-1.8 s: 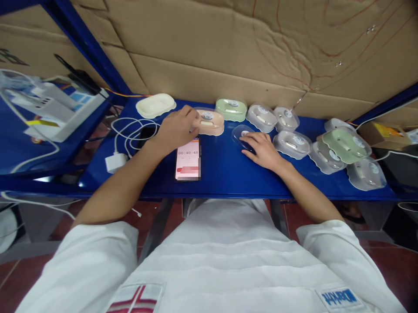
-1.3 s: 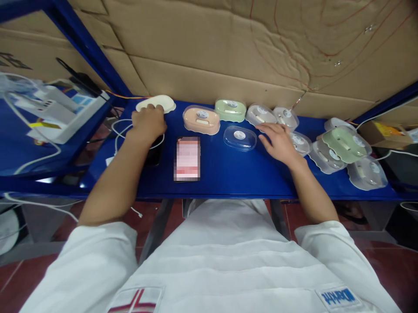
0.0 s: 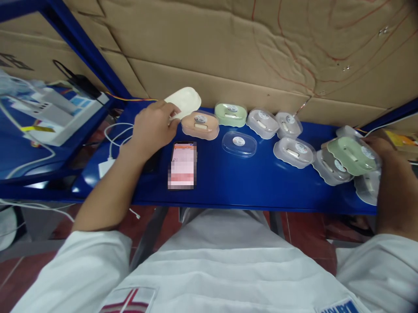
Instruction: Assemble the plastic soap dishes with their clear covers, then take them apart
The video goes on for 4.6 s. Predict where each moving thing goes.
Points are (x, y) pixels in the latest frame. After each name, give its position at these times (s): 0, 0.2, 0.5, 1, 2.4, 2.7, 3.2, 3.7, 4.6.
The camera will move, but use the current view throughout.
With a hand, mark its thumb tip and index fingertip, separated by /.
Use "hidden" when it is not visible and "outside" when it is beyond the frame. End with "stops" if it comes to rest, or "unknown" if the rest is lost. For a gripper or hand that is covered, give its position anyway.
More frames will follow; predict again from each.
clear soap dish cover: (201, 121) (201, 121) (201, 121) (201, 121) (201, 121) (201, 121) (201, 121) (203, 120) (194, 111)
cream soap dish base: (182, 103) (217, 133) (235, 175) (226, 175) (224, 170) hidden hidden hidden hidden
grey soap dish tray: hidden hidden (313, 139) (241, 158) (228, 156) stops
clear soap dish cover: (239, 143) (239, 143) (239, 143) (239, 143) (240, 140) (227, 150) stops
left hand: (179, 121)/(180, 115) (203, 145)/(208, 142) (223, 183)/(231, 183) (217, 178)/(234, 166) (211, 160)/(223, 149) (212, 160)/(220, 147) (213, 155)/(218, 144) (196, 132)/(200, 119) (201, 137)/(206, 132)

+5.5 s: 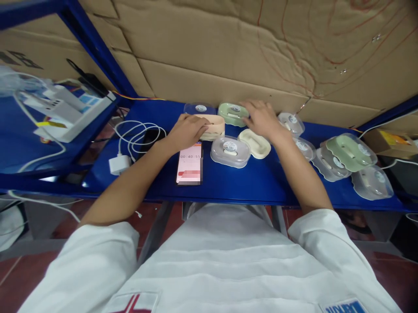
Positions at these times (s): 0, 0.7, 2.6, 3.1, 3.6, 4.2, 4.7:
peach soap dish tray: (209, 125) (203, 124) (199, 123) (198, 123) (195, 124) stops
clear soap dish cover: (230, 147) (230, 147) (230, 147) (230, 147) (233, 148) (230, 134) (209, 108)
clear soap dish cover: (234, 109) (244, 103) stops
grey soap dish tray: (291, 124) (291, 124) (291, 124) (292, 122) (276, 116) stops
clear soap dish cover: (292, 120) (292, 120) (309, 126) hidden hidden (314, 132) (314, 132)
left hand: (207, 127)/(210, 126) (208, 133)/(210, 135) (208, 135)/(209, 136) (209, 135)/(212, 136) (225, 160)/(230, 146) (227, 142)/(227, 132) (205, 115)/(205, 105)
right hand: (244, 116)/(241, 104) (233, 122)/(229, 118) (292, 128)/(291, 122) (294, 125)/(289, 119) (283, 104)/(274, 102) (225, 173)/(221, 163) (232, 161)/(225, 151)

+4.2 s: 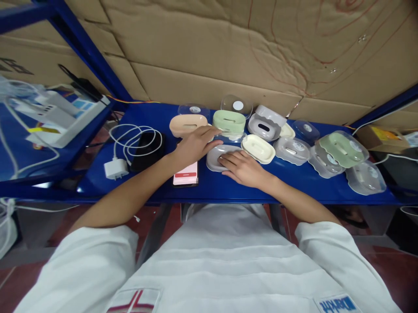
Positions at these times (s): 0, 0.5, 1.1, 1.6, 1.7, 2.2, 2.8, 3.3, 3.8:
cream soap dish base: hidden (225, 165) (225, 165) (228, 154) (228, 151) stops
grey soap dish tray: (223, 158) (227, 148) (235, 116) stops
clear soap dish cover: (225, 134) (203, 109) stops
grey soap dish tray: (292, 151) (292, 151) (288, 148) (287, 150) (287, 149) (283, 147) (256, 125) (251, 140) (252, 140)
left hand: (222, 142)/(223, 133) (200, 116)/(200, 106) (216, 142)/(217, 135) (220, 162)/(223, 162) (218, 158)/(223, 159) (217, 155)/(221, 158) (220, 157)/(223, 156) (221, 160)/(223, 157) (221, 155)/(224, 152)
right hand: (222, 173)/(218, 163) (228, 161)/(221, 152) (279, 148)/(282, 132) (293, 145)/(290, 140) (286, 152)/(284, 147) (284, 152)/(282, 147) (266, 129)/(264, 120) (247, 155)/(244, 141) unknown

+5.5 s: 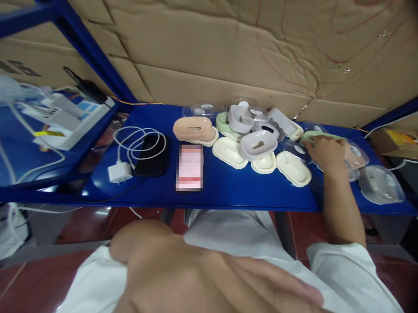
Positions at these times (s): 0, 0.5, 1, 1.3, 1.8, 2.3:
green soap dish tray: (321, 141) (322, 141) (318, 142) (311, 141) (308, 140) (296, 140)
right hand: (305, 142)/(313, 144) (304, 143)/(312, 144) (304, 144)/(312, 144) (305, 142)/(311, 143) (320, 131)/(319, 137) (299, 137)/(301, 143)

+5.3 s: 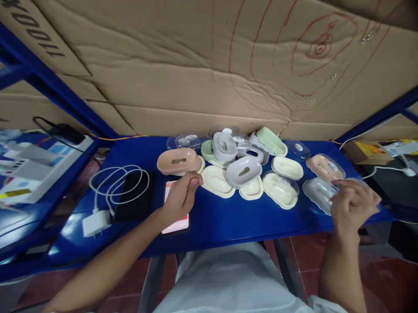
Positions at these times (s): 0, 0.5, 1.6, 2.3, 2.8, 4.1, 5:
grey soap dish tray: (321, 196) (310, 182) (303, 171) (300, 167) (254, 160) (257, 162) (257, 162)
clear soap dish cover: (325, 193) (314, 178) (305, 165) (296, 156) stops
peach soap dish tray: (325, 169) (325, 169) (325, 169) (325, 169) (325, 169) (208, 163) (202, 161)
clear soap dish cover: (330, 166) (330, 166) (330, 166) (330, 166) (330, 166) (230, 132) (252, 137)
left hand: (197, 178)/(201, 185) (200, 178)/(209, 180) (205, 182)/(213, 185) (204, 184)/(212, 186) (207, 188)/(216, 191) (203, 180)/(195, 146) (202, 176)/(190, 142)
right hand: (343, 186)/(328, 196) (305, 189)/(312, 172) (302, 186)/(302, 175) (310, 176)/(308, 170) (269, 169)/(264, 159) (226, 154)/(222, 122) (211, 170)/(203, 168)

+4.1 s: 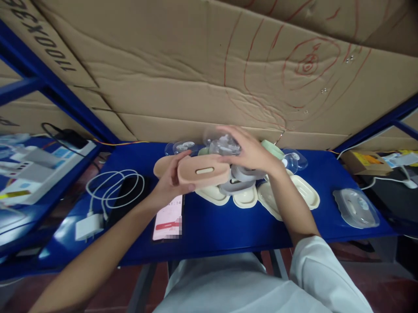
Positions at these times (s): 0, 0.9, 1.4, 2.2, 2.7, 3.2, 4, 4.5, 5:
peach soap dish tray: (204, 170) (197, 168) (201, 152) (209, 145) stops
clear soap dish cover: (222, 142) (245, 146) stops
cream soap dish base: hidden (194, 181) (193, 168) (187, 166) (201, 183) (206, 181) (194, 188) (194, 188) hidden
grey soap dish tray: (356, 209) (356, 209) (356, 209) (356, 209) (351, 207) (347, 200) (179, 170) (151, 154) (181, 176)
clear soap dish cover: (361, 205) (361, 205) (361, 205) (361, 205) (355, 203) (351, 195) (208, 161) (203, 179) hidden
left hand: (196, 187)/(190, 153) (194, 183)/(185, 150) (191, 174)/(175, 148) (193, 182)/(184, 167) (199, 202)/(201, 181) (203, 198)/(207, 180) (175, 180)/(178, 153) (158, 153)/(136, 138) (187, 193)/(170, 154)
right hand: (219, 162)/(215, 131) (203, 177)/(195, 175) (211, 152)/(208, 155) (224, 172)/(213, 158) (327, 202)/(334, 193) (333, 196)/(352, 195) (213, 175)/(214, 157) (203, 194)/(205, 174) (191, 200)/(189, 172)

